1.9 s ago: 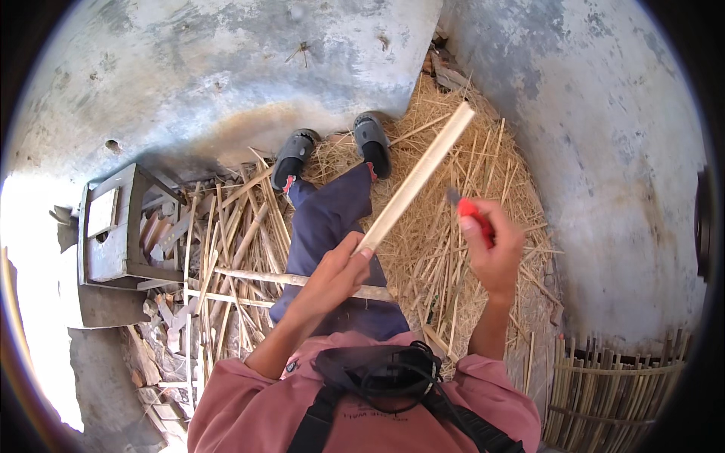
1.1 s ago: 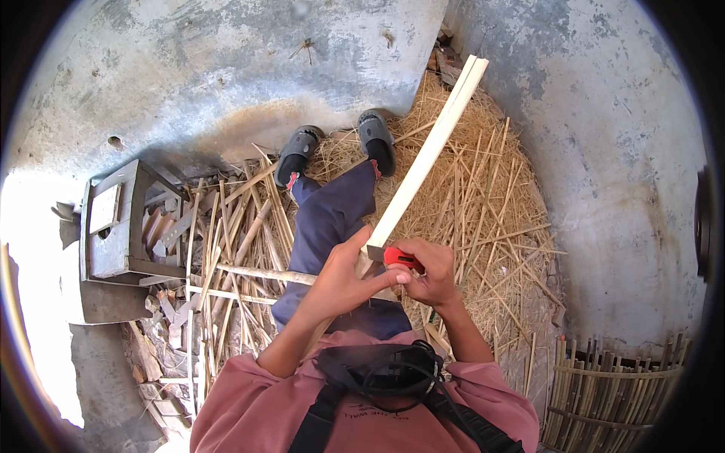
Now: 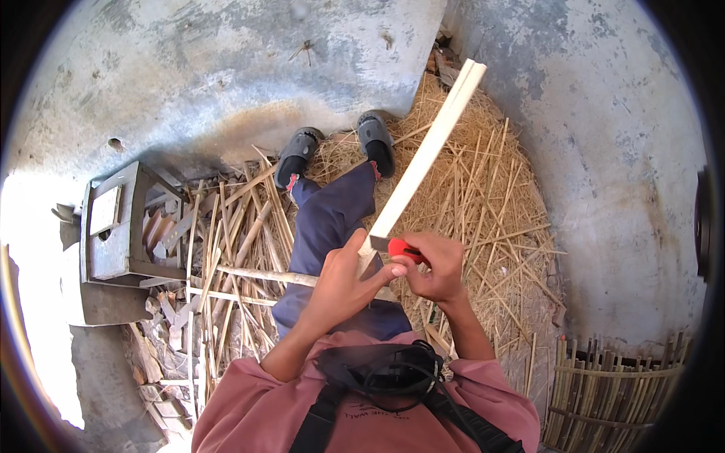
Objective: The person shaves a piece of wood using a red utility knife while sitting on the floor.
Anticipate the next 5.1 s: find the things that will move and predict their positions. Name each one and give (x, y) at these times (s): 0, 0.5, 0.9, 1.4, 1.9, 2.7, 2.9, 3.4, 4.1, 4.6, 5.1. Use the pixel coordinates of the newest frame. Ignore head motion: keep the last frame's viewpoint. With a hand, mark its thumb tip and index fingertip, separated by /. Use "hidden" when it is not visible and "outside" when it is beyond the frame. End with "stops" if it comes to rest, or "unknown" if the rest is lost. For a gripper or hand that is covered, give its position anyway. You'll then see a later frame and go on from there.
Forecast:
flat bamboo strip: (386, 221) (388, 223) (387, 223) (387, 225) (391, 224) (379, 243) (380, 261) (364, 259) (390, 245) (371, 232) (376, 226)
red utility knife: (402, 249) (398, 260) (397, 256) (398, 254) (404, 253) (429, 232) (465, 200) (485, 172) (458, 194) (400, 245) (385, 256)
left hand: (405, 266)/(381, 249) (407, 272)/(371, 248) (405, 267)/(372, 250) (406, 265)/(372, 252) (404, 273)/(370, 258) (391, 294)/(355, 283) (385, 307)/(353, 297) (355, 294)/(347, 292) (374, 282)/(379, 283) (377, 272)/(370, 248) (383, 271)/(368, 236)
right hand: (392, 256)/(401, 239) (391, 267)/(398, 247) (391, 264)/(398, 245) (394, 261)/(401, 243) (395, 258)/(406, 243) (420, 232)/(428, 218) (455, 199)/(458, 187) (484, 176)/(477, 173) (434, 196)/(429, 192) (394, 249)/(398, 233) (375, 266)/(385, 244)

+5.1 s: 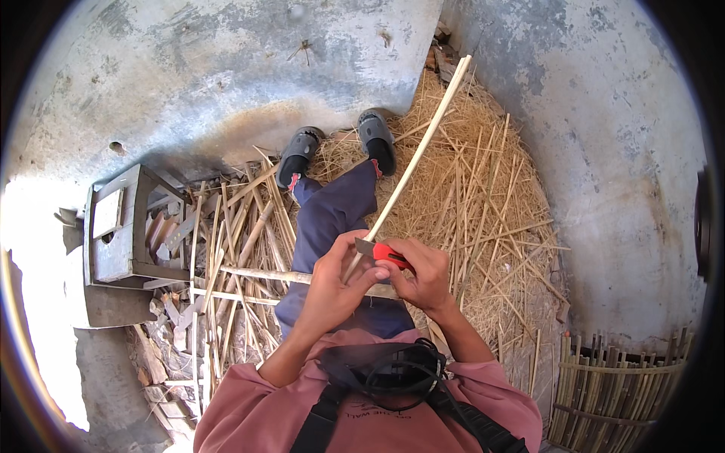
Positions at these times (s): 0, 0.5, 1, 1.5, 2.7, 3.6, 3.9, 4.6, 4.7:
flat bamboo strip: (377, 224) (379, 221) (379, 220) (380, 219) (381, 220) (371, 238) (367, 246) (333, 248) (339, 244)
red utility knife: (386, 254) (387, 253) (388, 251) (390, 248) (402, 241) (436, 205) (447, 184) (480, 180) (468, 182)
left hand: (385, 269)/(370, 234) (387, 267)/(368, 233) (387, 264)/(368, 234) (387, 260)/(363, 238) (365, 254)/(358, 244) (354, 275)/(348, 264) (351, 279)/(346, 270) (316, 270)/(331, 274) (328, 265)/(338, 263)
right hand: (377, 264)/(387, 242) (378, 262)/(388, 242) (380, 260)/(390, 240) (384, 255)/(392, 236) (393, 247)/(404, 229) (428, 207)/(435, 194) (441, 185)/(446, 175) (480, 180)/(480, 181) (468, 186)/(466, 186)

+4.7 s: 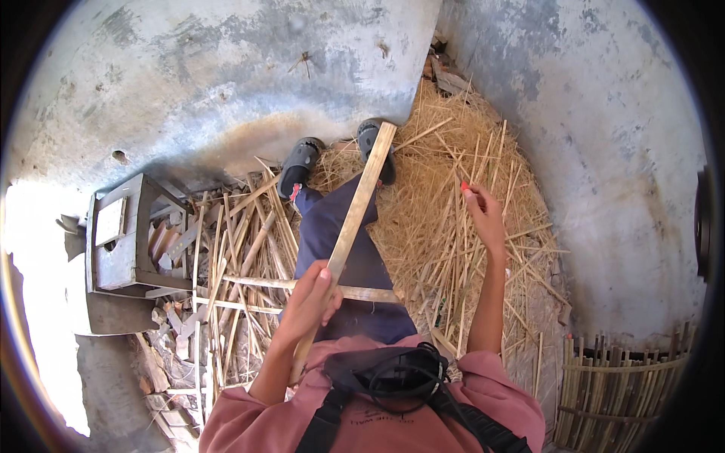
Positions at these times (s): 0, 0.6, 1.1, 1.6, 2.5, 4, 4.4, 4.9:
flat bamboo strip: (341, 251) (369, 227) (372, 220) (377, 222) (378, 220) (374, 208) stops
red utility knife: (466, 188) (393, 261) (382, 270) (386, 262) (385, 255) (384, 247) (382, 247) (385, 239)
left hand: (331, 271)/(341, 270) (397, 284)/(371, 239) (398, 285)/(377, 231) (397, 279)/(383, 222) (389, 264)/(381, 228) (389, 254)/(383, 231) (384, 251)/(374, 217) (375, 247)/(371, 232)
right hand: (465, 193)/(464, 192) (383, 273)/(387, 252) (374, 280)/(380, 259) (379, 271)/(384, 250) (379, 264)/(384, 242) (379, 256)/(386, 232) (377, 254)/(386, 229) (380, 248)/(387, 223)

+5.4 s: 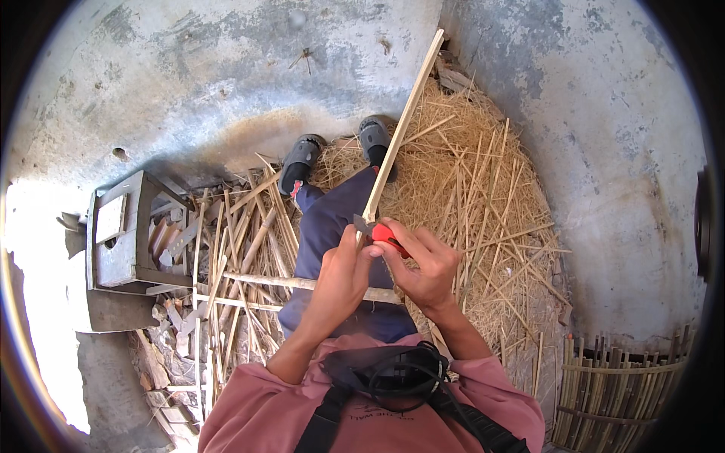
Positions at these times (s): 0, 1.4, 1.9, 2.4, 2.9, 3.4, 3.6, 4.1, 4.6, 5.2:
flat bamboo strip: (374, 202) (363, 198) (367, 191) (373, 194) (374, 190) (375, 190) (371, 190) (386, 205) (376, 201) (389, 209)
red utility knife: (385, 234) (384, 226) (383, 241) (384, 239) (387, 232) (392, 236) (429, 221) (426, 221) (432, 223) (443, 226)
left hand: (378, 245)/(369, 232) (384, 239)/(364, 233) (380, 247)/(370, 230) (381, 242)/(375, 238) (383, 235)/(376, 232) (383, 236)/(372, 230) (370, 232)/(375, 232) (387, 244)/(372, 234) (368, 228)/(378, 243) (382, 244)/(371, 242)
right hand: (381, 245)/(388, 220) (382, 239)/(379, 222) (371, 251)/(377, 233) (372, 249)/(380, 231) (381, 240)/(389, 223) (383, 246)/(389, 228) (409, 234)/(417, 210) (390, 221)/(392, 215) (403, 218)/(403, 216) (427, 237)/(429, 216)

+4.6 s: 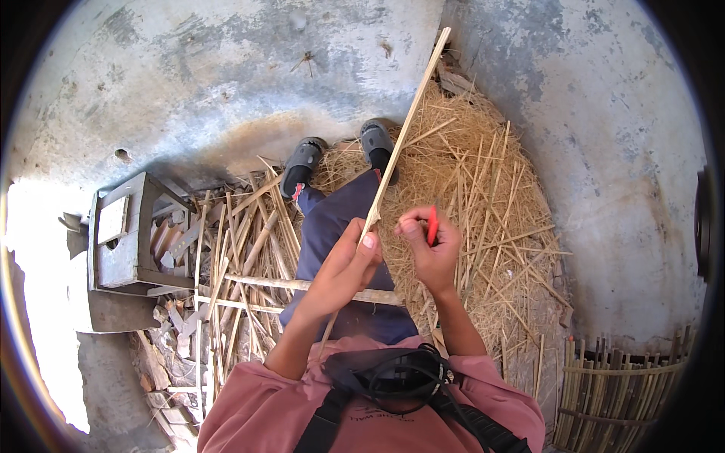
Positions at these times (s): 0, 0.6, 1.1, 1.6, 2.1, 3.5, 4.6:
flat bamboo strip: (377, 204) (391, 212) (394, 215) stops
red utility knife: (433, 225) (443, 229) (402, 256) stops
left hand: (370, 230)/(379, 246) (384, 247)/(372, 244) (404, 268)/(376, 247) (404, 272)/(376, 247) (400, 268)/(372, 249) stops
right hand: (405, 221)/(404, 218) (428, 239)/(430, 219) (392, 267)/(397, 244) stops

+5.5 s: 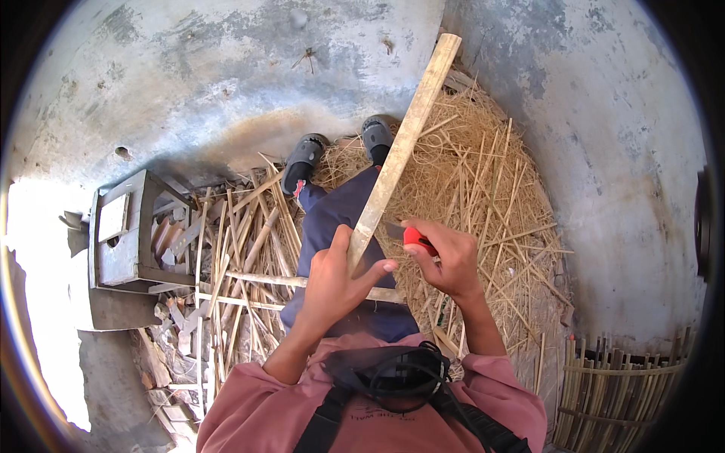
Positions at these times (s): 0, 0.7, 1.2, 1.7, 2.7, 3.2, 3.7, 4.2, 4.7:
flat bamboo strip: (375, 206) (384, 209) (384, 209) (385, 216) (386, 210) (384, 206) (388, 213) stops
red utility knife: (416, 238) (393, 248) (399, 242) (392, 248) (392, 245) (399, 239) (395, 248) stops
left hand: (395, 264)/(356, 245) (390, 260)/(359, 245) (389, 256)/(360, 243) (391, 263)/(367, 242) (386, 255)/(368, 244) (392, 252)/(362, 248) (392, 260)/(371, 243) (385, 255)/(364, 249) (389, 253)/(361, 246)
right hand: (402, 248)/(409, 226) (392, 259)/(393, 235) (388, 252)/(396, 228) (389, 259)/(391, 237) (388, 256)/(392, 231) (391, 248)/(396, 223) (392, 259)/(393, 235) (387, 256)/(393, 232) (385, 254)/(394, 227)

